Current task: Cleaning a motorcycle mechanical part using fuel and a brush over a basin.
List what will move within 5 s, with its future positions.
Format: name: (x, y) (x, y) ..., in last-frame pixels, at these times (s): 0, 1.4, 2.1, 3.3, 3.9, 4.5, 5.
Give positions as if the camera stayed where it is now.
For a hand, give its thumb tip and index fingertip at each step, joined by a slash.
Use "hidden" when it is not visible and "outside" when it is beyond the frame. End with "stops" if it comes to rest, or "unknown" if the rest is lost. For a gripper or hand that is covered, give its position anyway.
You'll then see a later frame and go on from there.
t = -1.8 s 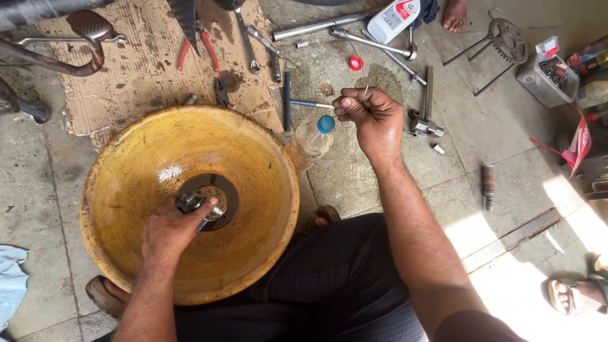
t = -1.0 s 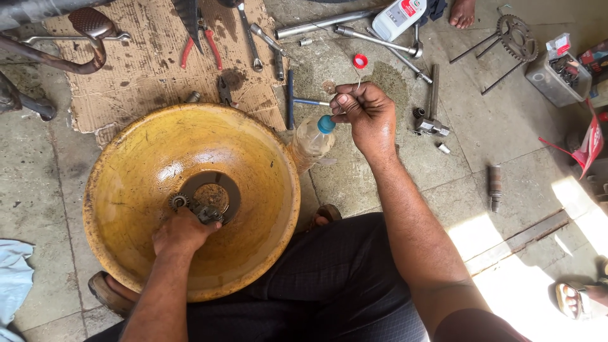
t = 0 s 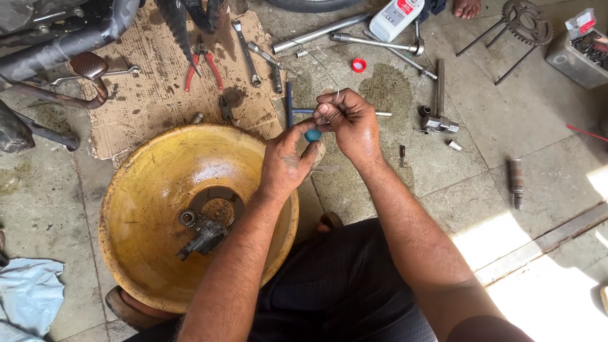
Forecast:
thin bent metal wire: (336, 100) (303, 101) (274, 116) (325, 152) (347, 175) hidden hidden
right hand: (321, 106)/(321, 102) (313, 118)/(315, 117) (316, 101)/(305, 112) (322, 107)/(337, 119) (335, 112)/(348, 126) (361, 109)/(368, 131) (335, 153)/(337, 147)

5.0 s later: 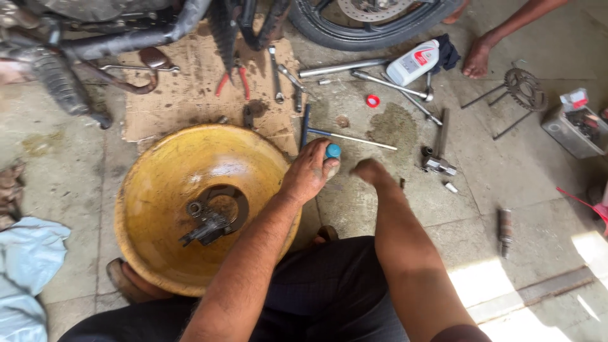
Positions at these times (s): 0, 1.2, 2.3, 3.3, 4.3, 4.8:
black metal motorcycle part: (208, 228) (208, 180) (210, 181) (204, 179) (213, 184) (208, 171)
clear plastic bottle with blue cap: (326, 165) (344, 190) (305, 258) (304, 268) (304, 268) (308, 264)
left hand: (337, 161)/(329, 141) (193, 177)/(208, 169) (199, 183)/(213, 173) (191, 168)/(203, 173) (204, 175)/(217, 174) (186, 173)/(215, 168)
right hand: (350, 173)/(353, 169) (345, 213)/(342, 170) (283, 254)/(282, 247) (286, 254)/(280, 259) (288, 256)/(278, 255) (290, 252)/(284, 253)

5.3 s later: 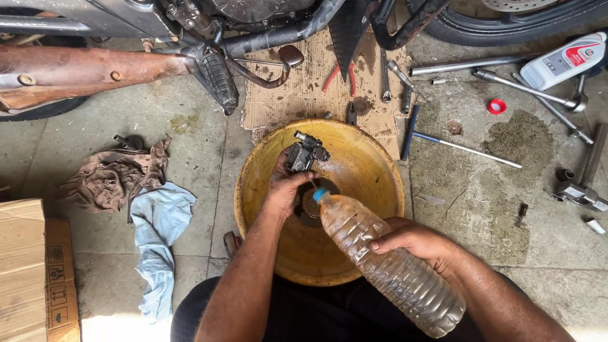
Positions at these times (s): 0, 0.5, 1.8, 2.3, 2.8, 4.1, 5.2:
black metal motorcycle part: (304, 154) (308, 156) (301, 160) (296, 157) (296, 155) (297, 159) (297, 166)
clear plastic bottle with blue cap: (390, 262) (396, 265) (399, 265) (394, 269) (392, 271) (371, 263) (386, 271)
left hand: (311, 174)/(300, 148) (309, 166)/(300, 149) (297, 173)/(292, 146) (294, 169)/(285, 152) (295, 176)/(288, 136) (283, 150)/(290, 149) (285, 152)/(292, 156)
right hand: (375, 246)/(363, 246) (381, 249)/(371, 251) (386, 241)/(371, 239) (380, 246)/(366, 245) (379, 248)/(365, 248) (365, 251)/(352, 250) (370, 252)/(357, 251)

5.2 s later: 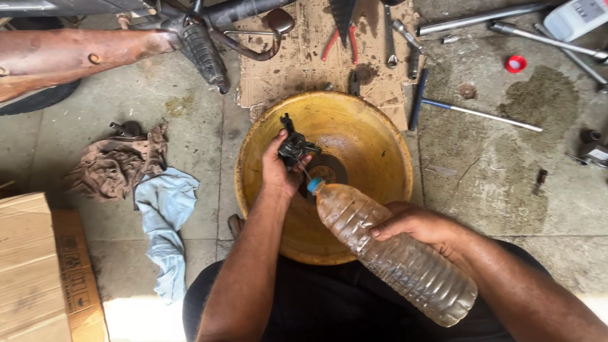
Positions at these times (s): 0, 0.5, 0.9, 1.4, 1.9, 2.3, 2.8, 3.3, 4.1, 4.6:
black metal motorcycle part: (295, 144) (296, 138) (299, 141) (297, 141) (291, 123) (304, 133) (308, 138) (301, 137) stops
clear plastic bottle with blue cap: (393, 252) (394, 250) (393, 244) (399, 246) (402, 245) (404, 241) (395, 243) (396, 242) (402, 243) (405, 244)
left hand: (281, 131)/(289, 134) (274, 130)/(291, 130) (279, 129)/(299, 134) (276, 129)/(298, 137) (292, 129)/(285, 119) (317, 147)/(293, 121) (295, 126)/(298, 130) (288, 125)/(308, 134) (284, 124)/(301, 130) (289, 128)/(295, 124)
right hand: (376, 233)/(363, 231) (380, 229)/(365, 229) (377, 221)/(369, 227) (382, 223)/(375, 232) (384, 223)/(376, 229) (388, 220)/(379, 224) (382, 225)/(373, 227) (380, 221)/(373, 228) (385, 224)/(378, 229) (389, 227)/(378, 230)

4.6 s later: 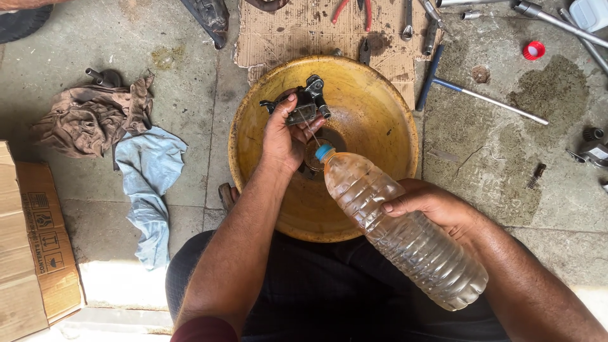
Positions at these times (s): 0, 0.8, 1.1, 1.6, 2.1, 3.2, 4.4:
black metal motorcycle part: (303, 104) (304, 102) (304, 103) (304, 102) (307, 101) (294, 112) (322, 102)
clear plastic bottle with blue cap: (404, 228) (401, 236) (403, 234) (403, 234) (406, 225) (469, 123) (409, 215)
left hand: (292, 98)/(297, 94) (289, 105)/(297, 90) (287, 108)/(296, 89) (288, 104)/(297, 89) (290, 97)/(299, 88) (275, 107)/(292, 108) (327, 107)/(320, 87)
right hand: (389, 209)/(376, 212) (386, 218)/(369, 215) (388, 216)/(370, 211) (390, 214)/(372, 209) (392, 206)/(378, 206) (457, 162)/(481, 107) (392, 195)/(387, 189)

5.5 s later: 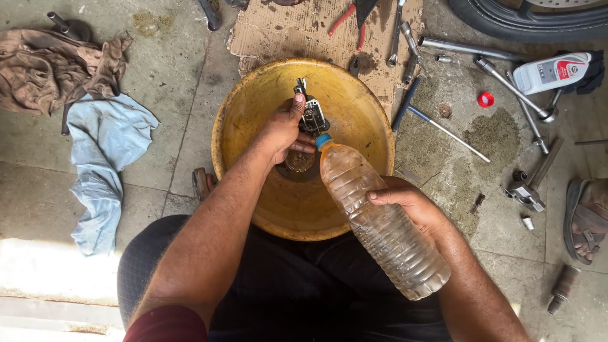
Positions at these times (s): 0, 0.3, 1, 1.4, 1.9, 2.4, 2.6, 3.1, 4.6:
black metal motorcycle part: (311, 112) (312, 111) (315, 122) (307, 113) (298, 113) (294, 111) stops
clear plastic bottle with blue cap: (382, 219) (383, 220) (390, 222) (391, 226) (389, 232) (392, 235) stops
left hand: (301, 94)/(310, 104) (301, 95)/(313, 103) (313, 110)/(308, 121) (304, 101)/(301, 121) (278, 86)/(304, 107) (277, 83)/(307, 108) (275, 84)/(306, 105) (273, 82)/(301, 103) (272, 84)/(298, 103)
right hand: (372, 195)/(362, 190) (373, 197)/(363, 191) (382, 200)/(366, 194) (385, 202)/(374, 207) (379, 213)/(363, 205) (382, 214)/(369, 204) (383, 214)/(368, 203) (383, 215)/(364, 206) (385, 217)/(364, 207)

